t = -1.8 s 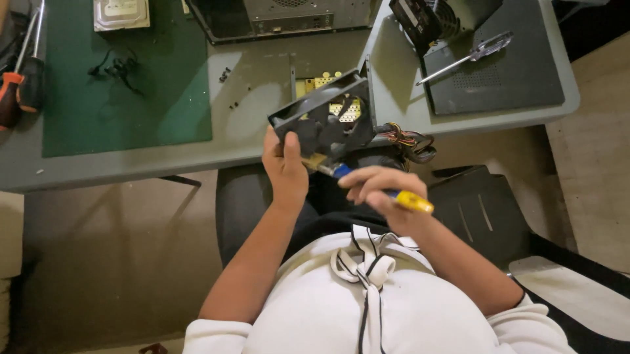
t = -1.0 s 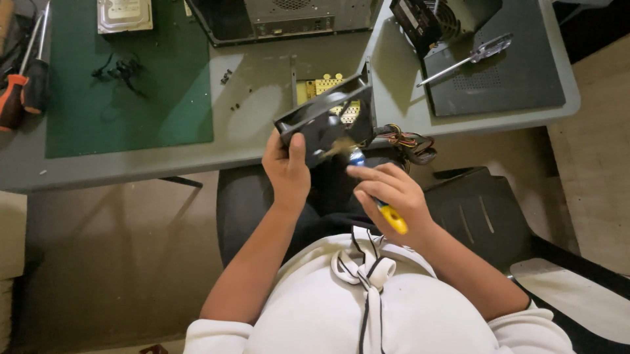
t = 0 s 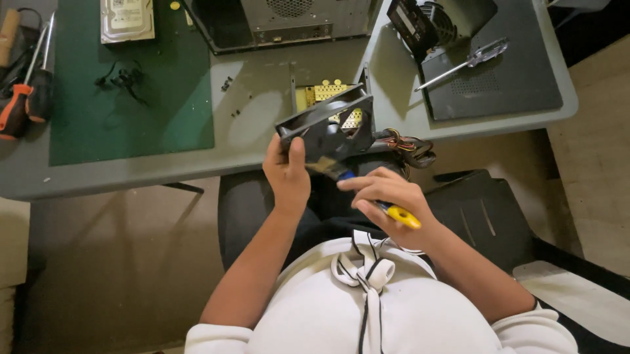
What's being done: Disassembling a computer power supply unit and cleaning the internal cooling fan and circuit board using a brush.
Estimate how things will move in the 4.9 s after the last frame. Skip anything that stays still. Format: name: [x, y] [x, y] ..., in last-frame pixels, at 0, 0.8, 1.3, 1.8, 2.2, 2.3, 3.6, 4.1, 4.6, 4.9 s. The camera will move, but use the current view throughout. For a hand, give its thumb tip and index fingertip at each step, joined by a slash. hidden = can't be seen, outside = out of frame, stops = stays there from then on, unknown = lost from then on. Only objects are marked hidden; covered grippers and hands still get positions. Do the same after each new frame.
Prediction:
paintbrush with blue and yellow handle: [363, 192] [370, 186] [368, 186] [372, 186] [377, 183] [371, 189] [381, 190] [384, 189] [386, 188] [384, 198]
left hand: [293, 143]/[301, 147] [300, 143]/[304, 152] [300, 143]/[305, 148] [302, 140]/[305, 151] [302, 140]/[303, 158] stops
right hand: [357, 200]/[353, 208] [355, 197]/[351, 198] [354, 196]/[351, 199] [359, 198]/[357, 201] [365, 194]/[360, 198] [366, 197]/[361, 205] [371, 201]/[367, 205] [372, 200]/[368, 206] [375, 197]/[371, 202] [372, 212]/[369, 217]

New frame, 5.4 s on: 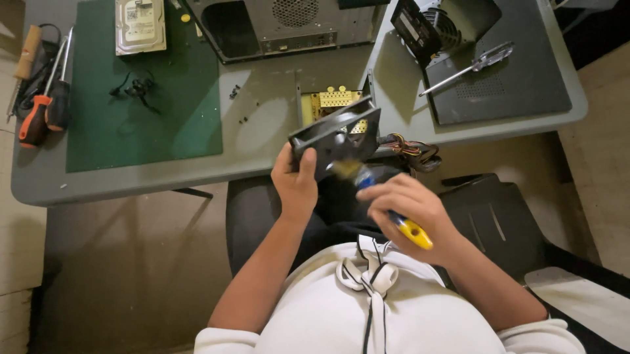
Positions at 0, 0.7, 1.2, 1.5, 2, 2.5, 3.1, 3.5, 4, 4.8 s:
paintbrush with blue and yellow handle: [383, 202] [390, 194] [386, 190] [389, 193] [397, 183] [390, 184] [395, 182] [402, 178] [415, 176] [411, 174]
right hand: [370, 214]/[369, 218] [374, 205]/[371, 207] [369, 202]/[369, 203] [374, 201]/[371, 208] [379, 191]/[379, 198] [373, 194]/[370, 195] [383, 176]/[376, 185] [399, 168]/[385, 177] [427, 180]/[409, 191] [412, 178]/[395, 185]

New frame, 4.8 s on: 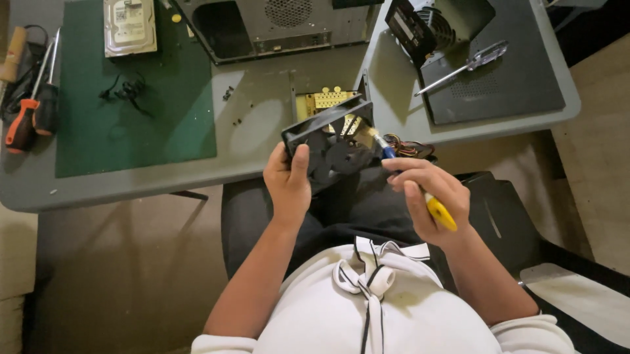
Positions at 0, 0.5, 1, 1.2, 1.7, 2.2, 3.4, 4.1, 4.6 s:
paintbrush with blue and yellow handle: [408, 177] [407, 189] [398, 172] [397, 184] [366, 201] [377, 209] [372, 215] [385, 193] [375, 216]
left hand: [301, 144]/[303, 171] [289, 142]/[299, 150] [291, 144]/[297, 137] [301, 148]/[307, 149] [293, 144]/[299, 141] [287, 149]/[291, 142] [299, 152]/[303, 149] [297, 148]/[300, 150] [311, 147]/[312, 154]
right hand: [409, 182]/[392, 189] [414, 212]/[399, 214] [398, 191]/[388, 194] [392, 200]/[385, 199] [371, 233]/[367, 229] [402, 243]/[384, 236] [381, 246]/[377, 247] [389, 232]/[385, 233] [393, 238]/[383, 251]

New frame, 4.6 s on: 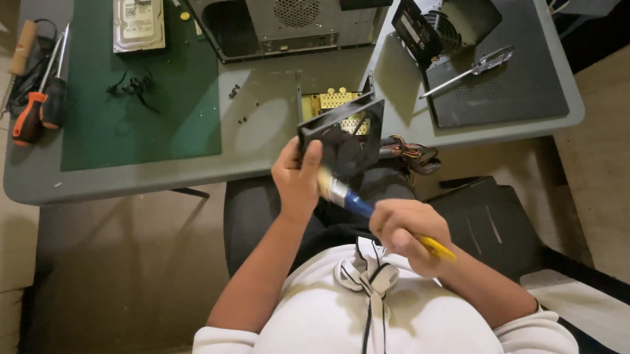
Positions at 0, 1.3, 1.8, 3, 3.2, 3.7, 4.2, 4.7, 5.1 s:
black cooling fan: [342, 138] [344, 141] [330, 140] [327, 139] [326, 139] [321, 139] [322, 140] [327, 144] [328, 148]
paintbrush with blue and yellow handle: [380, 214] [383, 202] [387, 210] [402, 184] [391, 195] [409, 192] [403, 210] [409, 192] [392, 192]
left hand: [316, 146]/[317, 153] [319, 149]/[312, 142] [299, 143]/[302, 136] [294, 140]/[295, 138] [290, 144]/[293, 141] [285, 144]/[289, 142] [281, 137]/[294, 148] [286, 145]/[296, 147] [291, 147]/[302, 147]
right hand: [398, 236]/[386, 250] [383, 239]/[377, 240] [399, 244]/[392, 251] [402, 194]/[400, 210] [408, 207]/[391, 193] [429, 207]/[417, 222] [394, 239]/[394, 221] [407, 193]/[394, 193] [396, 204]/[384, 204]

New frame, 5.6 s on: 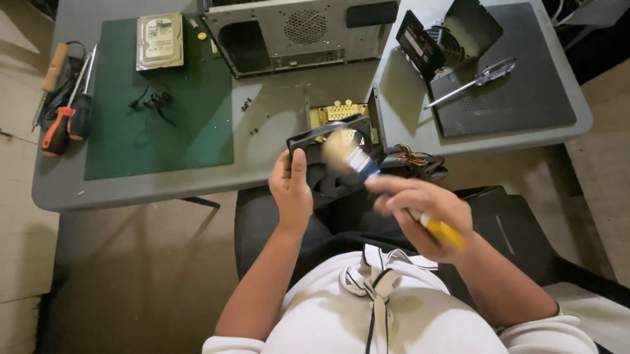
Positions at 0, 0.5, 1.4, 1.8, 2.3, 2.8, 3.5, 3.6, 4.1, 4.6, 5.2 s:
black cooling fan: [333, 157] [334, 158] [331, 157] [341, 169] [353, 179] [354, 179] [352, 185] [351, 185] [303, 158] [301, 155] [292, 132]
paintbrush with blue and yellow handle: [391, 190] [390, 184] [413, 190] [435, 167] [459, 159] [473, 180] [480, 168] [475, 181] [433, 165] [405, 126] [415, 147]
left hand: [296, 156]/[307, 156] [297, 153]/[308, 155] [294, 156]/[304, 158] [330, 162]/[323, 147] [347, 193]/[344, 170] [346, 198]/[339, 171] [345, 207]/[336, 183] [346, 205]/[337, 180] [261, 137]/[277, 132] [261, 135]/[281, 136] [247, 132]/[267, 133]
right hand: [395, 208]/[390, 211] [393, 203]/[388, 201] [412, 204]/[418, 201] [449, 182]/[446, 179] [490, 149]/[482, 151] [491, 178]/[491, 175] [504, 163]/[499, 157] [497, 182]/[489, 175] [472, 141]/[455, 153] [436, 111]/[423, 117] [431, 150]/[432, 152]

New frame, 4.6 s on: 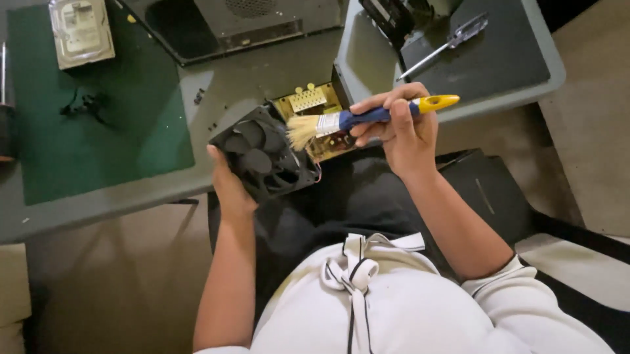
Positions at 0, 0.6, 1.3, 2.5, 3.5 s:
black cooling fan: [264, 155] [249, 131] [264, 144] [272, 143] [274, 145]
paintbrush with blue and yellow handle: [372, 116] [385, 143] [367, 160] [354, 218] [359, 209]
left hand: [212, 141]/[239, 135] [194, 140]/[222, 134] [217, 146]/[239, 143] [223, 146]/[244, 143] [225, 149]/[244, 141]
right hand: [405, 97]/[392, 102] [403, 147]/[405, 148] [379, 157]/[382, 165] [357, 238]/[363, 232] [373, 207]/[367, 215]

